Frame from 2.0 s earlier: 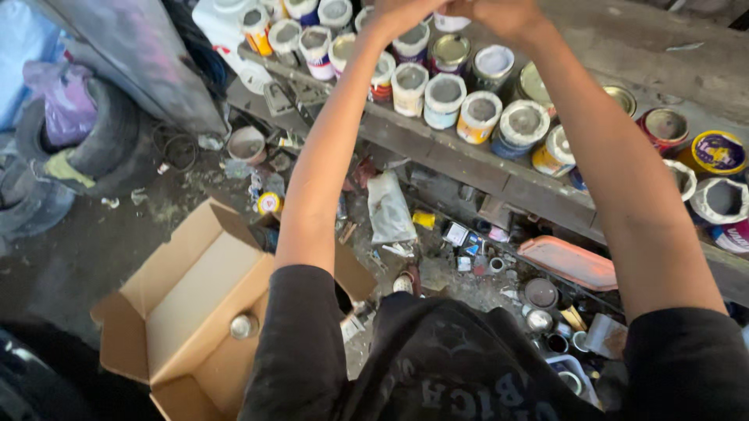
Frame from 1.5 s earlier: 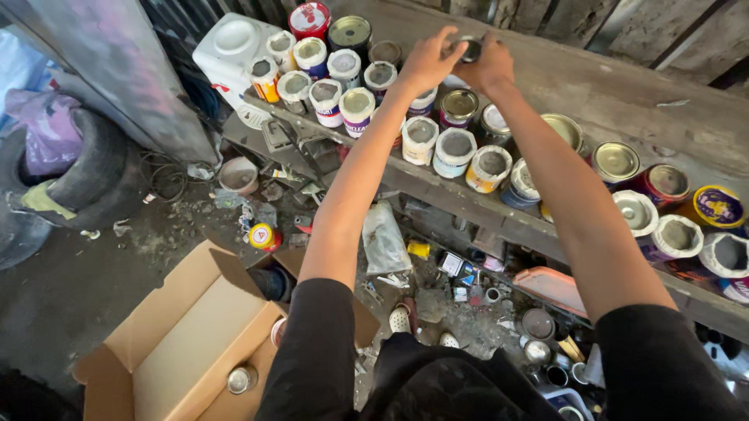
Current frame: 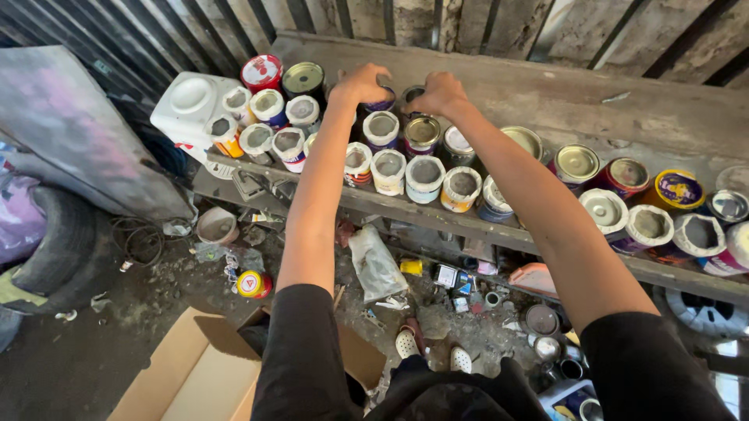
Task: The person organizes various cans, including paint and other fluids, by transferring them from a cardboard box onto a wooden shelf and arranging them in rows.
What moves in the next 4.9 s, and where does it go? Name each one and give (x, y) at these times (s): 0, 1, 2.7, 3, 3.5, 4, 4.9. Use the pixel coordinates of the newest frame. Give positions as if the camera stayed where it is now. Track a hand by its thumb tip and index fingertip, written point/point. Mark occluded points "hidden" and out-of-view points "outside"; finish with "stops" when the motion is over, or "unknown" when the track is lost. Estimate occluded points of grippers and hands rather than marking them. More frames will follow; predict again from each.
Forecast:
paint can with purple lid: (379, 96) (377, 99) (376, 99) (379, 99) (354, 73) stops
left hand: (388, 100)/(389, 79) (384, 108)/(390, 88) (383, 111)/(386, 86) (386, 111)/(389, 86) (397, 105)/(401, 85) (307, 256)/(298, 245) outside
right hand: (405, 112)/(432, 94) (399, 111)/(428, 88) (403, 113)/(435, 95) (404, 113)/(436, 97) (406, 97)/(432, 78) unknown

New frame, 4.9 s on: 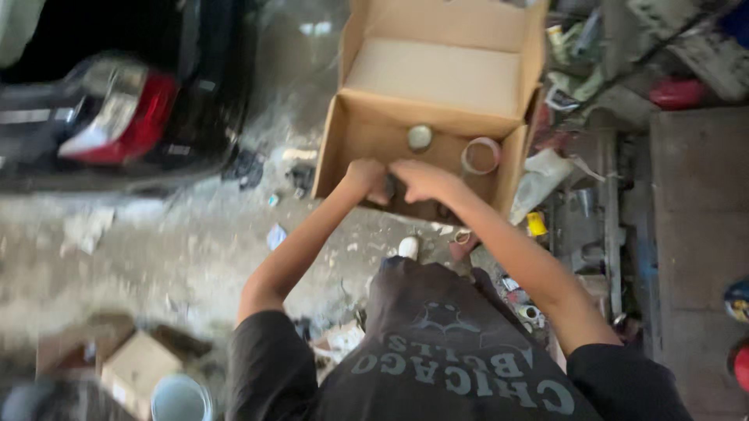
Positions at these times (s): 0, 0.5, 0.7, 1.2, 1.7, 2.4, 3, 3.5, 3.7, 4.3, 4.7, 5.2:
black can with dark grey lid: (390, 185) (399, 167) (449, 113) outside outside outside outside outside outside outside outside outside
left hand: (377, 202)/(373, 188) (396, 189)/(391, 157) (457, 143)/(465, 98) outside outside outside outside outside outside outside outside outside
right hand: (407, 196)/(391, 175) (404, 189)/(400, 150) (455, 148)/(470, 94) outside outside outside outside outside outside outside outside outside

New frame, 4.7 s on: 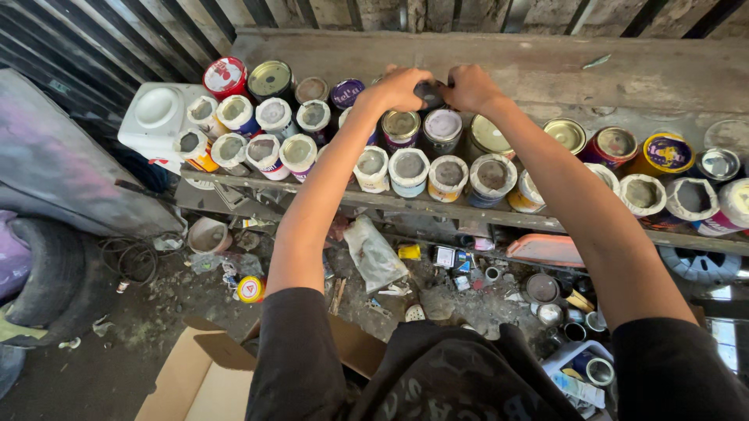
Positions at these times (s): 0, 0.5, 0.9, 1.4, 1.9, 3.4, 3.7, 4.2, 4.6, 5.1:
small can with silver lid: outside outside outside outside outside (618, 247) outside outside outside outside
left hand: (424, 107)/(432, 86) (426, 108)/(435, 87) (384, 124)/(373, 105) (258, 412)/(239, 403) outside (612, 286)/(616, 231) outside outside outside outside
right hand: (441, 90)/(453, 90) (440, 93)/(455, 94) (407, 96)/(412, 88) (282, 419)/(279, 408) outside (614, 283)/(652, 235) outside outside outside outside

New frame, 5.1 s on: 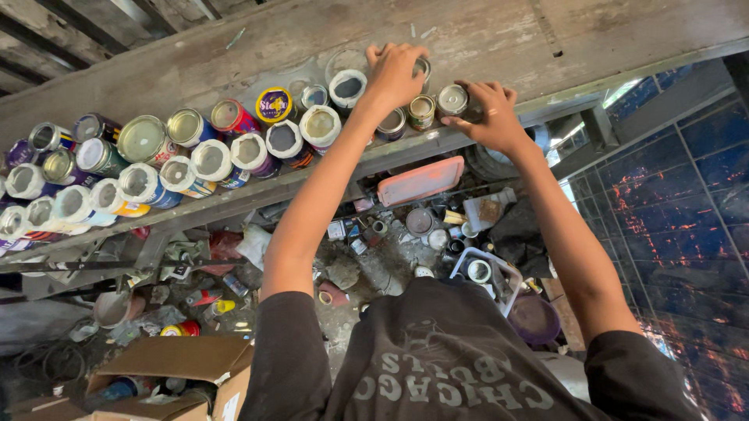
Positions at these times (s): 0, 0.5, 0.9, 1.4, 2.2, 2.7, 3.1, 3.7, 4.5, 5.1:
small can with silver lid: (454, 102) (455, 101) (457, 99) (451, 119) stops
small blue and red tin with gold lid: outside outside outside outside outside outside outside (65, 337) (435, 71) (475, 64)
left hand: (416, 74)/(424, 60) (417, 74)/(427, 65) (420, 75)/(431, 65) (395, 80)/(406, 48) outside outside outside (67, 341)/(45, 332) (426, 63)/(420, 64) (462, 79)/(465, 51)
right hand: (446, 127)/(457, 85) (447, 125)/(458, 82) (448, 123)/(460, 82) (413, 111)/(427, 44) (120, 411)/(88, 393) outside outside (83, 348)/(53, 322) (420, 84)/(427, 66) (467, 82)/(485, 57)

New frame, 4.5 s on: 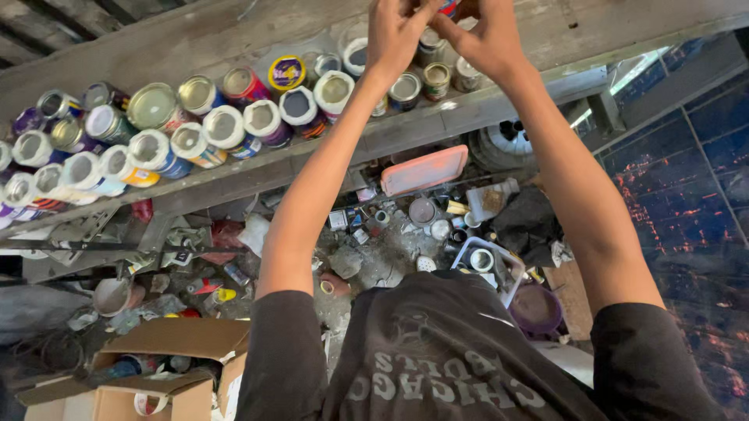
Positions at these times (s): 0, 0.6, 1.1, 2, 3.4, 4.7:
small blue and red tin with gold lid: (448, 7) (487, 10) (468, 33) (466, 39) hidden hidden
roll of white tape: (149, 402) (149, 402) (149, 402) (149, 402) (149, 402) outside
left hand: outside/(432, 3) (473, 27)/outside (460, 35)/(467, 14) (444, 58)/(448, 25) (356, 96)/(332, 63) outside
right hand: (433, 20)/(441, 0) (478, 29)/(498, 1) (463, 53)/(475, 34) (461, 90)/(488, 31) (298, 154)/(286, 109) outside

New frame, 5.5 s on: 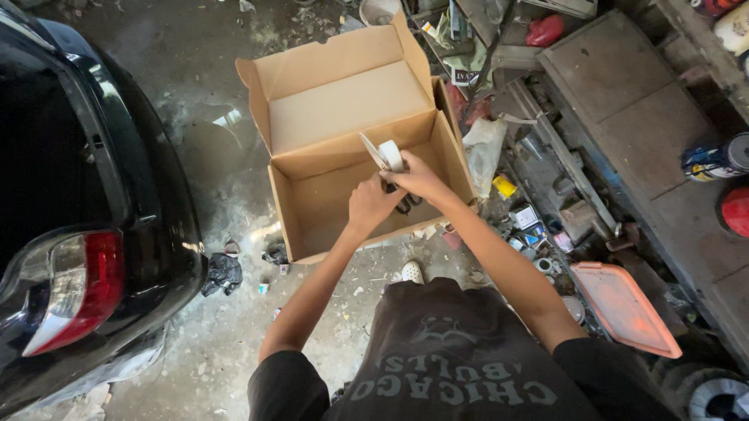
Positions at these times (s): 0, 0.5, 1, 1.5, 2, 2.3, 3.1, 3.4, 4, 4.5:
black-handled scissors: (387, 173) (396, 154) (437, 51) (640, 71) (709, 239) (747, 301) (706, 280) (696, 268) (721, 269) (725, 274)
roll of white tape: (391, 156) (403, 126) (449, 11) (672, 5) outside outside outside (738, 288) (728, 281) (741, 298)
left hand: (406, 189)/(384, 186) (401, 160)/(391, 151) (434, 33)/(443, 55) (654, 35)/(671, 38) (733, 231)/(718, 239) outside (723, 286)/(713, 286) (706, 274)/(698, 266) (709, 280)/(716, 271) (714, 272)/(727, 270)
right hand: (382, 173)/(386, 165) (398, 146)/(397, 139) (446, 42)/(444, 36) (672, 45)/(682, 36) outside outside (739, 311)/outside (724, 297)/(732, 292) (712, 294)/(723, 286) (722, 303)/(739, 299)

